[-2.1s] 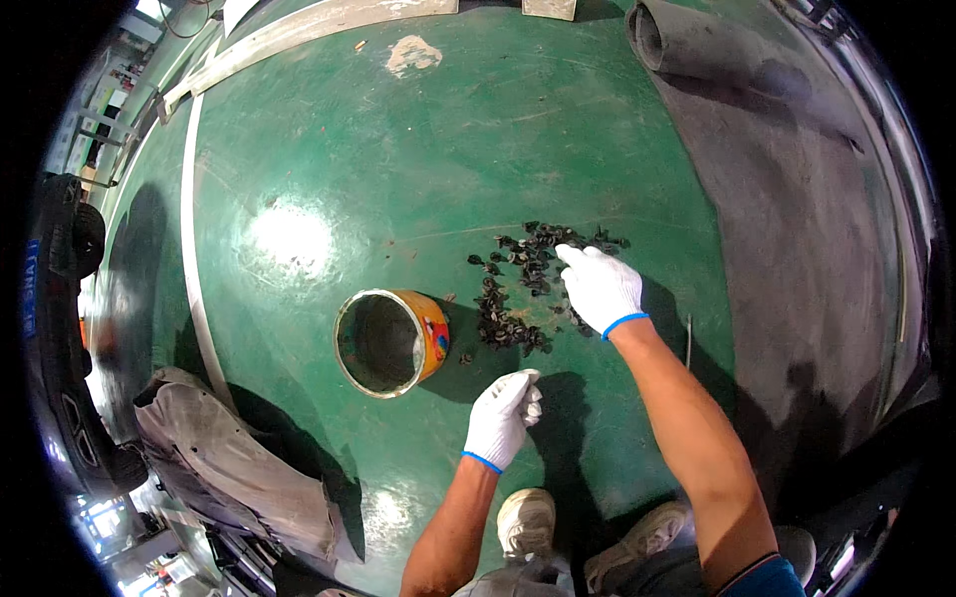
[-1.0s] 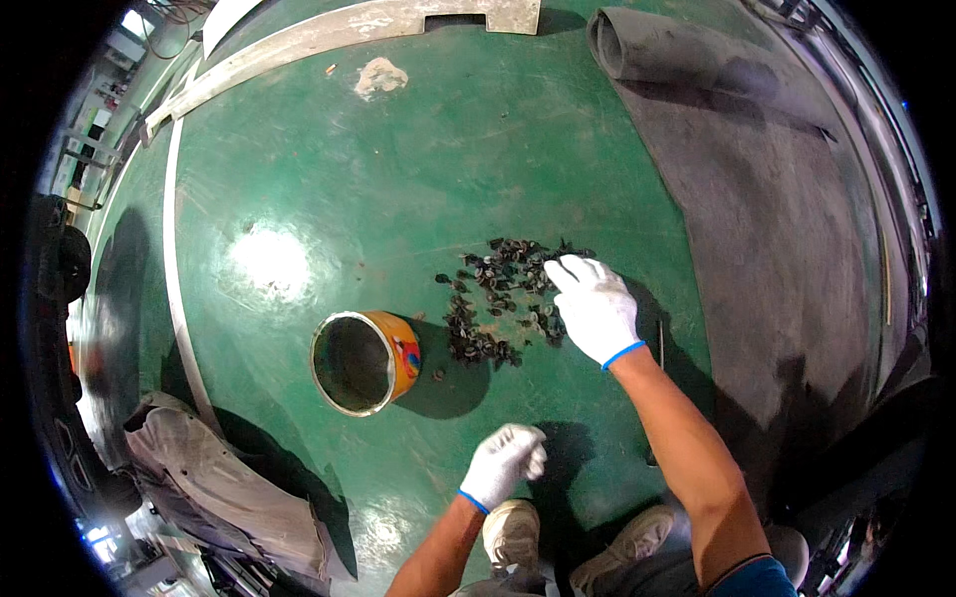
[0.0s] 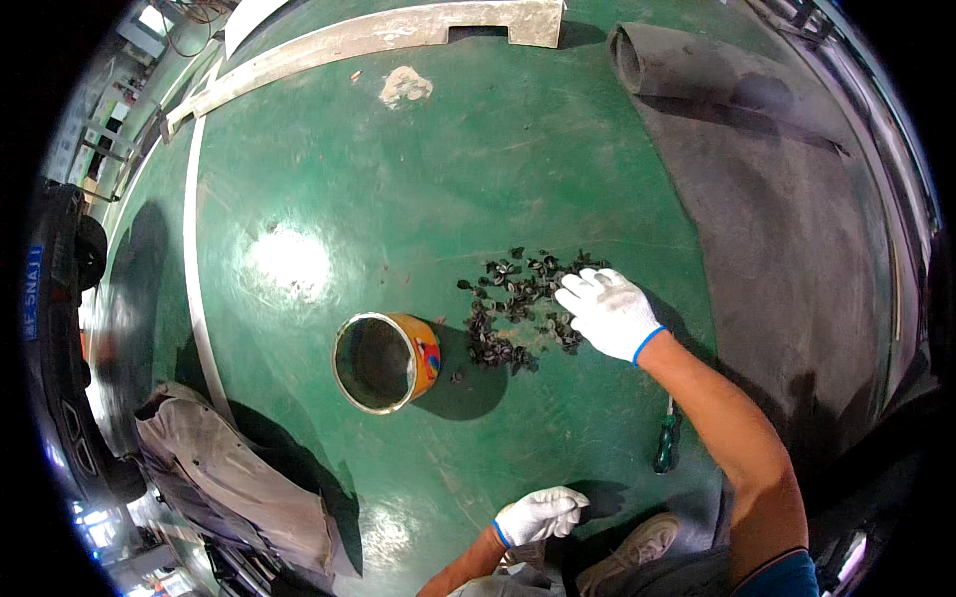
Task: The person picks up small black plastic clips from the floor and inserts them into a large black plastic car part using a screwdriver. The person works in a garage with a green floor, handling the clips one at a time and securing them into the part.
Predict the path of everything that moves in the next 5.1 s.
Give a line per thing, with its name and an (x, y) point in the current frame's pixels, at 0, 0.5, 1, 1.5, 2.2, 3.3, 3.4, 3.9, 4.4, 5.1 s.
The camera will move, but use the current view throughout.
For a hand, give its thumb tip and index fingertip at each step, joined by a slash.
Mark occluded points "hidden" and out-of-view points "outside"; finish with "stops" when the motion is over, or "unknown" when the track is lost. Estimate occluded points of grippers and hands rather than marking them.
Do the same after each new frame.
pile of small black plastic clips: (521, 298) (537, 300) (537, 300) (527, 303) (544, 303) stops
right hand: (579, 319)/(566, 292) (635, 302)/(631, 272) (629, 313)/(624, 288) (588, 293)/(562, 273) (608, 353)/(596, 342) (563, 345)/(560, 328) (545, 363)/(538, 346) (563, 357)/(563, 341) (513, 354)/(508, 351) (505, 344)/(510, 337)

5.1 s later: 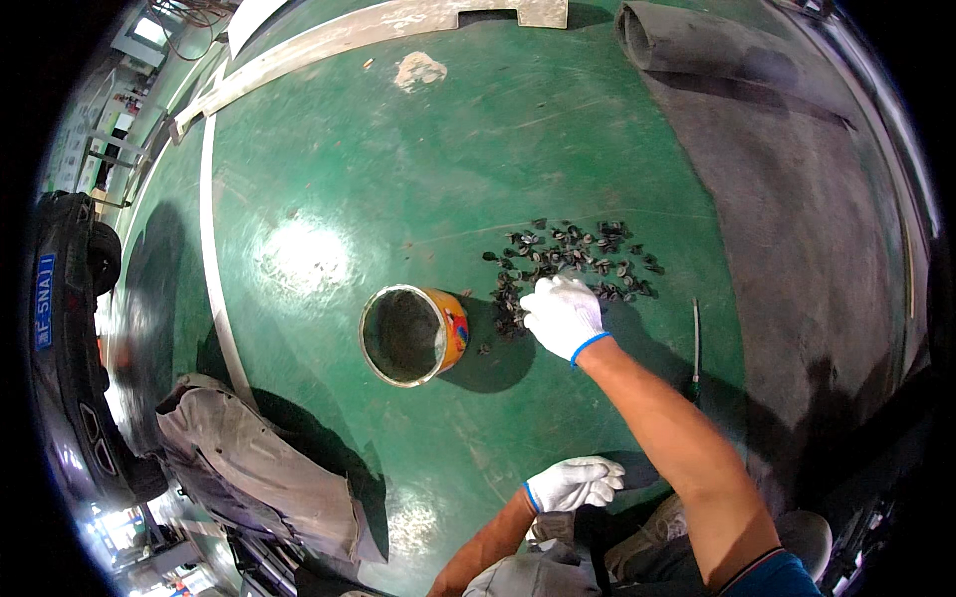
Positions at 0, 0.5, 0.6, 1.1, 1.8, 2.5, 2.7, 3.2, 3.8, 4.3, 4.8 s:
left hand: (596, 466)/(618, 471) (597, 466)/(618, 471) (598, 466)/(617, 471) (522, 382)/(543, 378) (514, 400)/(527, 395) (484, 379)/(524, 360) (486, 383)/(524, 364) (505, 391)/(528, 371) (583, 455)/(595, 445) stops
right hand: (530, 315)/(535, 309) (534, 312)/(536, 312) (540, 309)/(540, 308) (553, 367)/(547, 356) (503, 324)/(509, 322) (549, 363)/(544, 363) (547, 385)/(539, 377) (569, 359)/(559, 347) (525, 334)/(517, 299) (513, 319)/(504, 306) (515, 297)/(497, 278)

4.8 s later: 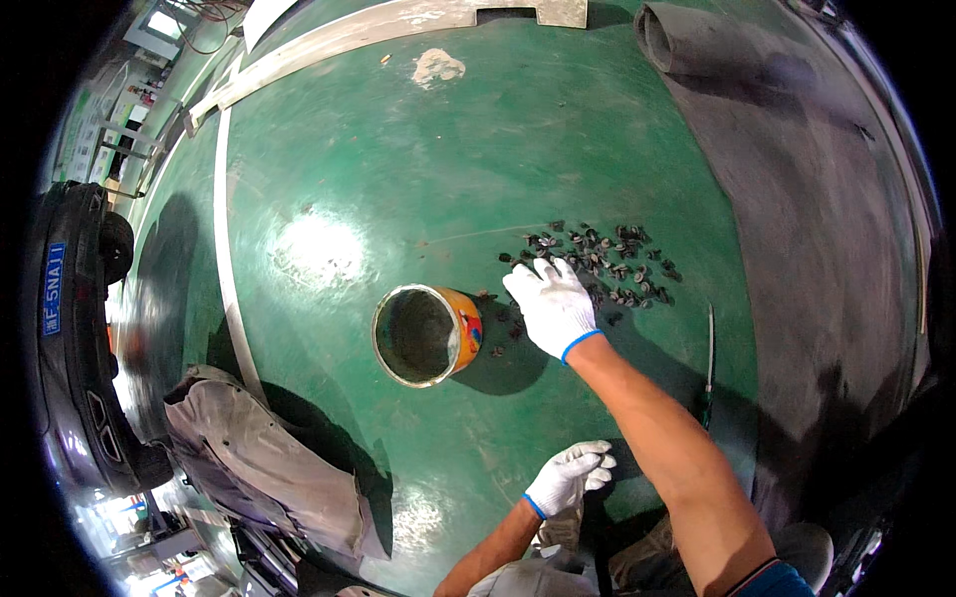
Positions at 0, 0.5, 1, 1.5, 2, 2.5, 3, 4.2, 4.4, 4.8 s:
small black plastic clip: hidden (570, 288) (578, 305) (566, 351) hidden hidden hidden hidden hidden hidden
left hand: (591, 456)/(605, 446) (590, 455)/(606, 446) (589, 454)/(604, 444) (543, 397)/(562, 395) (571, 415)/(581, 402) (598, 495)/(612, 489) (594, 502)/(605, 496) (588, 499)/(604, 494) stops
right hand: (531, 299)/(514, 279) (588, 295)/(572, 274) (599, 307)/(582, 289) (582, 355)/(568, 340) (591, 346)/(578, 329) (607, 316)/(601, 289) (618, 320)/(614, 307) (593, 342)/(591, 323) (606, 307)/(608, 288) (588, 300)/(591, 290)

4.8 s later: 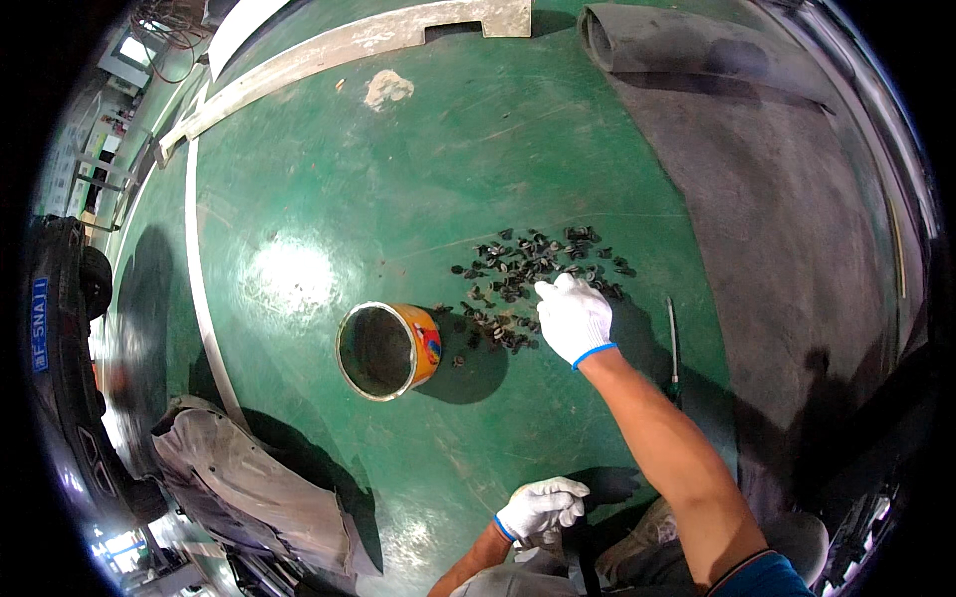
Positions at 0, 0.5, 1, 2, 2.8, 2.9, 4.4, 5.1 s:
left hand: (565, 498)/(580, 490) (565, 497)/(580, 490) (566, 497)/(583, 492) (496, 387)/(489, 357) (522, 365)/(522, 351) (524, 366)/(525, 353) (520, 401)/(525, 396) (518, 396)/(525, 390)
right hand: (545, 304)/(547, 294) (489, 323)/(493, 296) (535, 337)/(537, 327) (538, 264)/(539, 262) (543, 359)/(540, 354) (543, 365)/(541, 361) (542, 307)/(543, 307) (566, 306)/(562, 294)

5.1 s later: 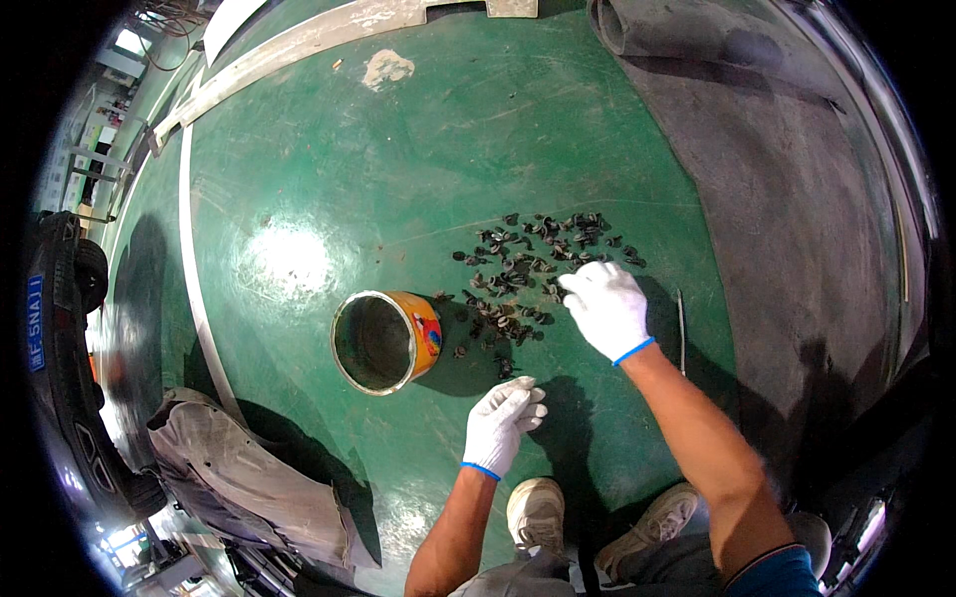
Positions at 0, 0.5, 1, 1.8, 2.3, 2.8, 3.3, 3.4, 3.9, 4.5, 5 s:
left hand: (521, 390)/(528, 383) (525, 396)/(533, 390) (508, 381)/(513, 370) (508, 395)/(512, 382) (505, 389)/(510, 378) (530, 299)/(527, 284) (482, 349)/(481, 338) (479, 374)/(477, 362) (483, 401)/(479, 393) (470, 396)/(472, 394) (474, 399)/(479, 401)
right hand: (572, 297)/(567, 284) (540, 297)/(544, 295) (537, 350)/(528, 333) (521, 391)/(508, 379) (525, 391)/(505, 372) (605, 342)/(597, 317) (643, 306)/(633, 288) (655, 303)/(644, 288) (684, 365)/(684, 360) (613, 290)/(614, 283) (565, 250)/(569, 246)

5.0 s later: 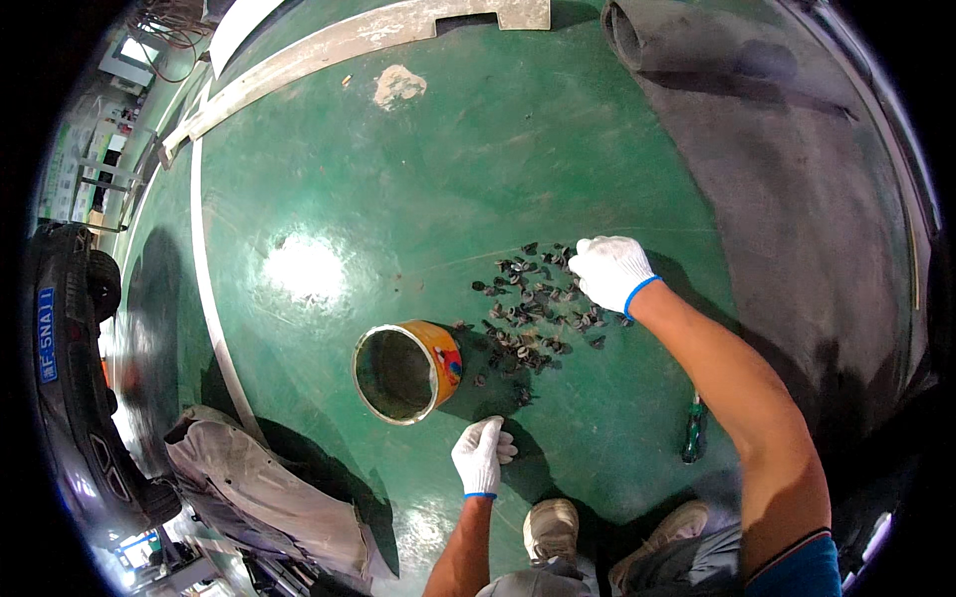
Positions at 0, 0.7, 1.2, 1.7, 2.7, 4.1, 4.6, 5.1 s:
left hand: (494, 421)/(499, 422) (492, 420)/(497, 422) (493, 421)/(498, 425) (512, 464)/(513, 459) unknown
right hand: (585, 276)/(589, 271) (590, 273)/(586, 268) (596, 266)/(579, 250) (659, 427)/(655, 414) unknown

